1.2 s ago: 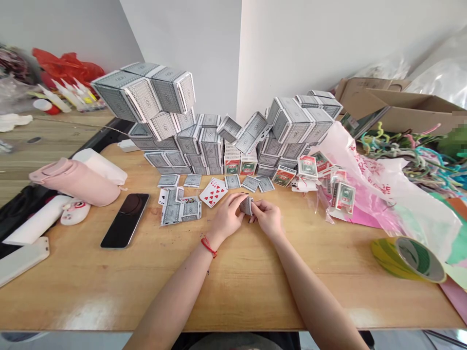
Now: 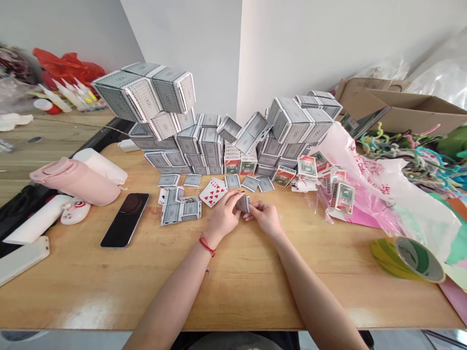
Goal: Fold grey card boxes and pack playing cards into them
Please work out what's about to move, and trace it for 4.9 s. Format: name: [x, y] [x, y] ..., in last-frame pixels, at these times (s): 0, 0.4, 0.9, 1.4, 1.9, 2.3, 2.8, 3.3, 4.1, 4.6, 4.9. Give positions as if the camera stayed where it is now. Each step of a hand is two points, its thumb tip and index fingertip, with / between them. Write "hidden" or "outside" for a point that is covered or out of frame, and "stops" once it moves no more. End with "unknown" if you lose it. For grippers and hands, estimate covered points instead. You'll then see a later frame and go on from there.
folded grey card square: [243, 203] [243, 200] [243, 200] [245, 206] [245, 208] [246, 212] [243, 211] [247, 204] [249, 193] stops
ten of hearts playing card: [213, 193] [213, 193] [213, 193] [213, 193] [213, 193] [213, 193] [213, 193] [213, 193] [216, 189] [240, 202] [244, 202]
left hand: [237, 209]/[245, 195] [236, 208]/[242, 191] [237, 207]/[243, 191] [244, 211]/[246, 192] [245, 207]/[243, 209] [241, 206]/[239, 216] [239, 204]/[238, 213] [232, 203]/[234, 205] [218, 200]/[218, 189] [236, 210]/[243, 204] [242, 214]/[250, 211]
right hand: [247, 205]/[247, 209] [251, 204]/[247, 204] [246, 208]/[246, 205] [250, 204]/[251, 202] [250, 201]/[249, 214] [251, 202]/[249, 220] [248, 203]/[247, 218] [252, 199]/[251, 212] [251, 203]/[245, 203] [255, 201]/[245, 208] [253, 203]/[248, 205]

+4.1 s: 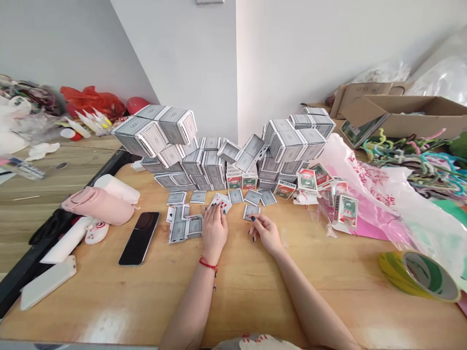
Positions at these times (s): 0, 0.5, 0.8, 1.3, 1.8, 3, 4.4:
ten of hearts playing card: [221, 204] [244, 217] [248, 217] [254, 210] [252, 211] [249, 218] [248, 220]
red hearts playing card: hidden [228, 208] [228, 208] [231, 210] [233, 211] [246, 218] [246, 219]
left hand: [223, 217]/[223, 205] [240, 227]/[246, 220] [246, 230]/[253, 227] [234, 218]/[227, 205] [240, 220]/[231, 205] [236, 219]/[238, 215] [238, 220]/[239, 224]
right hand: [253, 219]/[249, 218] [257, 217]/[248, 223] [255, 220]/[251, 221] [261, 215]/[260, 218] [259, 216]/[257, 216] [258, 219]/[255, 218] [258, 219]/[256, 220]

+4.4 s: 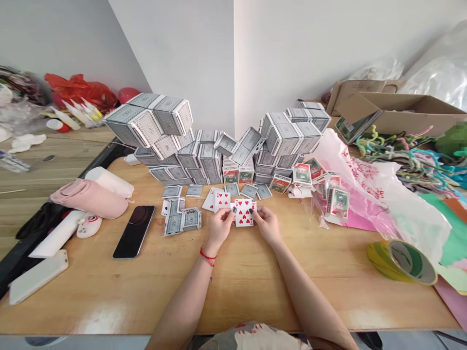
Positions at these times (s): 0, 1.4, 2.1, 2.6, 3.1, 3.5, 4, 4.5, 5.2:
left hand: [234, 213]/[234, 217] [235, 216]/[240, 214] [243, 217]/[244, 214] [243, 214]/[242, 217] [241, 210]/[238, 221] [240, 210]/[237, 225] [244, 216]/[239, 225] [243, 214]/[237, 224] [236, 211]/[235, 221]
right hand: [253, 211]/[251, 213] [252, 214]/[256, 221] [252, 215]/[254, 221] [253, 215]/[254, 221] [250, 215]/[254, 222] [250, 215]/[254, 223] [255, 212]/[253, 215] [253, 213]/[252, 217] [250, 216]/[250, 222]

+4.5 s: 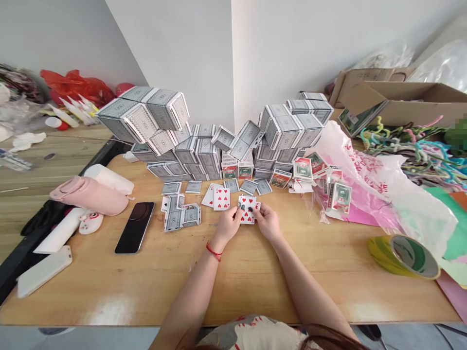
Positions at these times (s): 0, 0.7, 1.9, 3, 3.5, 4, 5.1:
ten of hearts playing card: [247, 210] [241, 212] [243, 211] [249, 210] [245, 211] [241, 207] [236, 207]
red hearts playing card: [247, 210] [244, 212] [245, 211] [249, 210] [245, 211] [242, 208] [238, 208]
left hand: [242, 210]/[237, 220] [235, 207]/[234, 217] [238, 211]/[239, 212] [247, 217]/[247, 221] [238, 212]/[240, 217] [237, 211]/[238, 218] [231, 207]/[234, 215]

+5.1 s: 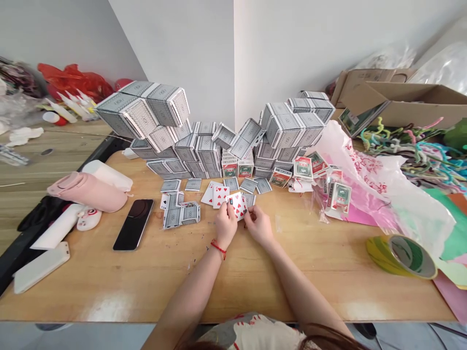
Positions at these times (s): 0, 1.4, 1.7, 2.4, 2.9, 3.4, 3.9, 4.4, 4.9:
ten of hearts playing card: [236, 205] [237, 215] [243, 207] [244, 207] [244, 206] [244, 207] [246, 209] [245, 212] [247, 216]
red hearts playing card: [237, 206] [237, 215] [243, 207] [244, 207] [244, 206] [244, 207] [246, 209] [245, 212] [247, 216]
left hand: [231, 205]/[233, 213] [244, 204]/[244, 205] [237, 203]/[240, 202] [238, 205]/[237, 195] [237, 205]/[236, 196] [237, 205]/[236, 195] [240, 207]/[240, 197] [241, 207]/[243, 202] [240, 209]/[244, 205]
right hand: [246, 213]/[246, 215] [243, 215]/[241, 215] [248, 210]/[245, 208] [250, 207]/[251, 193] [251, 208]/[253, 193] [250, 208]/[252, 193] [254, 206]/[254, 199] [253, 209]/[251, 204] [253, 210]/[251, 207]

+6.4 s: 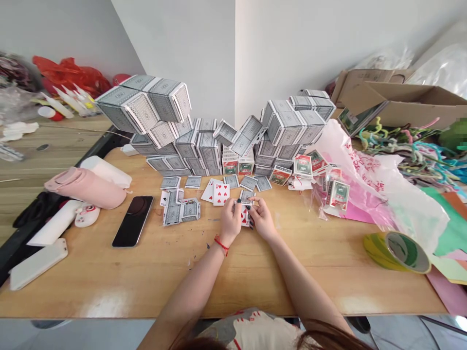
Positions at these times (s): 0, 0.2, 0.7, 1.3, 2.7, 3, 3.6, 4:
ten of hearts playing card: [245, 215] [244, 216] [245, 216] [245, 214] [246, 203] [246, 206] [246, 213] [245, 210]
red hearts playing card: [245, 215] [244, 216] [245, 216] [245, 214] [246, 203] [246, 206] [246, 213] [245, 210]
left hand: [239, 203]/[239, 212] [238, 203]/[237, 212] [241, 205]/[241, 213] [244, 205]/[240, 213] [242, 203]/[239, 208] [239, 204]/[237, 211] [243, 205]/[247, 200] [240, 202]/[244, 196]
right hand: [249, 207]/[249, 203] [249, 209]/[247, 206] [252, 206]/[254, 213] [250, 209]/[249, 210] [254, 203]/[256, 199] [254, 204]/[254, 204] stops

